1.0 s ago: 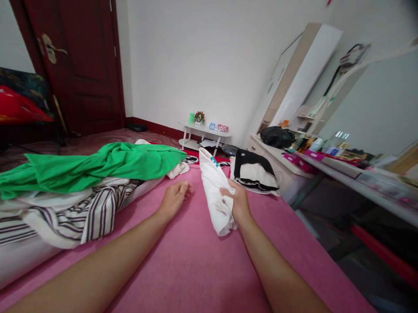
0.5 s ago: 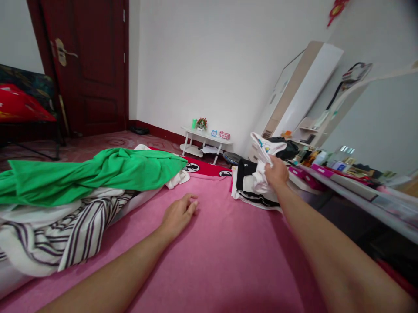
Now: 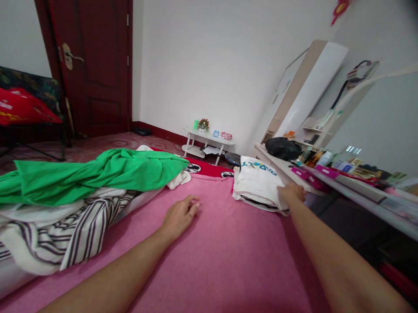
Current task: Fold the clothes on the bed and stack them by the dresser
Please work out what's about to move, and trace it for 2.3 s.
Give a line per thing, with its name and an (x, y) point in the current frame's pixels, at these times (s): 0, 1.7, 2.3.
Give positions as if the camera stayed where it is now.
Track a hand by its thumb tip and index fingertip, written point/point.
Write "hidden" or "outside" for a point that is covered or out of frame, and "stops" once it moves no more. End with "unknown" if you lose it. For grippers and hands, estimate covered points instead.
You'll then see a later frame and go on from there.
green shirt: (101, 174) (123, 173) (187, 215)
left hand: (198, 203)/(200, 200) (79, 168)/(68, 163) outside

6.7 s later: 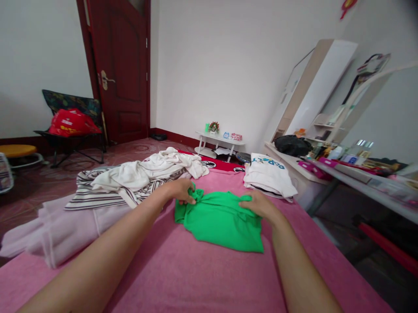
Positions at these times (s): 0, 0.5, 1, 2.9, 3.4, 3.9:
green shirt: (221, 220) (230, 246) (218, 179) (239, 191) (217, 191) (208, 188)
left hand: (195, 202)/(195, 195) (202, 170)/(205, 168) (200, 182)/(200, 175) (203, 166)/(207, 170) (188, 159)/(196, 164) (169, 154)/(175, 157)
right hand: (240, 204)/(244, 204) (263, 216)/(258, 209) (236, 196)/(239, 189) (276, 172)/(269, 172) (259, 175)/(260, 178) (215, 219)/(214, 200)

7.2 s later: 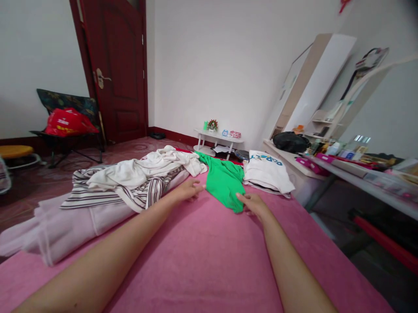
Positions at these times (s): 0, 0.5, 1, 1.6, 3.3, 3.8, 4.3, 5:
green shirt: (223, 181) (220, 175) (217, 178) (219, 178) (256, 172) (215, 246) (216, 239) (224, 230)
left hand: (206, 187)/(202, 184) (209, 179)/(210, 181) (207, 176)/(208, 166) (213, 173)/(213, 163) (177, 126)/(184, 125) (185, 163)/(204, 167) (206, 203)/(209, 194) (210, 201)/(211, 193)
right hand: (237, 195)/(241, 202) (228, 181)/(231, 175) (219, 188)/(217, 193) (203, 209)/(199, 206) unknown

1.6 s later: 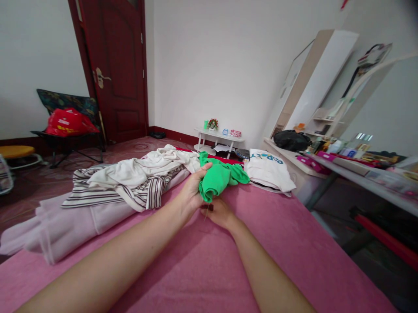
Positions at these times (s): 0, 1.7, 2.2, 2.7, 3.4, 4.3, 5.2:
green shirt: (219, 177) (256, 169) (216, 244) (217, 238) (225, 228) (219, 218) (213, 242)
left hand: (213, 171)/(213, 162) (177, 124)/(184, 124) (184, 161)/(204, 166) (207, 202)/(209, 193) (210, 200)/(211, 192) (207, 193)/(202, 180) (201, 191)/(200, 182)

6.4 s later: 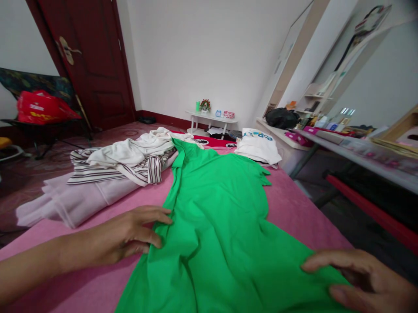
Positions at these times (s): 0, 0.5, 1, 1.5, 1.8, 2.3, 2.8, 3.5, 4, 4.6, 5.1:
green shirt: (216, 226) (213, 219) (210, 203) (215, 197) (218, 197) (216, 196) (222, 194) (222, 197) (222, 197) (223, 180) (220, 181)
left hand: (149, 247)/(160, 252) (148, 239)/(149, 241) (196, 155)/(202, 149) (203, 152)/(201, 150) (201, 148)/(201, 146) (202, 150)/(201, 149) (212, 153)/(214, 141) unknown

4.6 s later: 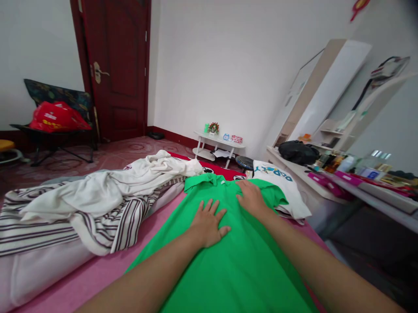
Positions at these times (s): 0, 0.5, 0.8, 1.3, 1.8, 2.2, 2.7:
green shirt: (229, 243) (224, 238) (225, 239) (220, 239) (220, 236) (217, 241) (229, 243)
right hand: (238, 197)/(236, 184) (232, 191)/(231, 187) (223, 194)/(224, 188) (223, 178)/(229, 182) (215, 181)/(215, 184) (207, 177)/(211, 175) (233, 199)/(235, 187)

